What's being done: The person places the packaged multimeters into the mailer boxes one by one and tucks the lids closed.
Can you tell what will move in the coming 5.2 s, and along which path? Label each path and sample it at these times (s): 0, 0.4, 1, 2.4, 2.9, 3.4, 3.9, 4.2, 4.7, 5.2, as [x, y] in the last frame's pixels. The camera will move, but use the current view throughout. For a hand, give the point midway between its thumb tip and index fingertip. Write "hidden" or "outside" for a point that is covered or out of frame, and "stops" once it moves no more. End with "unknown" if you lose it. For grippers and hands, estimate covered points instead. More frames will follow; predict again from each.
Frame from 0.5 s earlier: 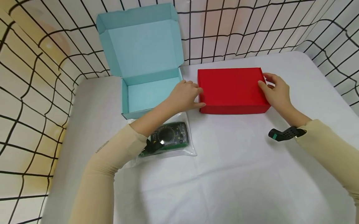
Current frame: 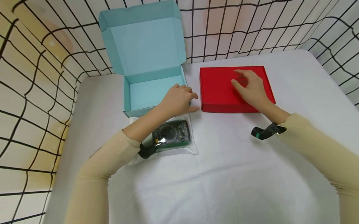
multimeter in clear plastic bag: [165, 136] [165, 136] [165, 136] [164, 137] [159, 129] [154, 110] [151, 86] [154, 85] [159, 90] [160, 91]
left hand: [199, 104] [176, 108] [168, 122] [168, 136] [164, 128] [157, 110] [155, 86] [159, 83] [164, 89] [165, 91]
right hand: [235, 77] [199, 82] [186, 83] [186, 87] stops

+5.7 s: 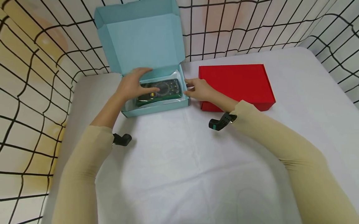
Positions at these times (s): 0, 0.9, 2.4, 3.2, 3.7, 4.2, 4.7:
light blue mailer box: [153, 83] [153, 83] [152, 84] [153, 88] [153, 91] [154, 93] [154, 94]
left hand: [157, 79] [116, 55] [110, 66] [119, 75] [124, 87] [126, 96] [125, 100]
right hand: [187, 86] [184, 43] [189, 58] [188, 66] [187, 80] [186, 86] [186, 92]

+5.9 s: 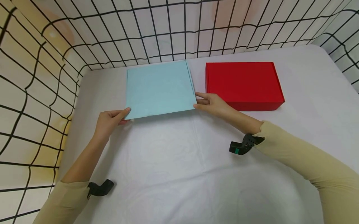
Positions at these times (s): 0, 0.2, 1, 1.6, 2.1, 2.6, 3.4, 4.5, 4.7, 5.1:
left hand: [132, 112] [132, 111] [133, 112] [128, 101] [132, 95] stops

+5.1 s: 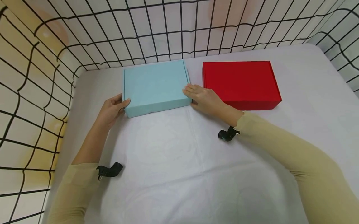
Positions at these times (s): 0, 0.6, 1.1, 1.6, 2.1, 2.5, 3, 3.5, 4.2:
left hand: [130, 96] [130, 97] [130, 96] [132, 97] [131, 103] stops
right hand: [189, 97] [186, 84] stops

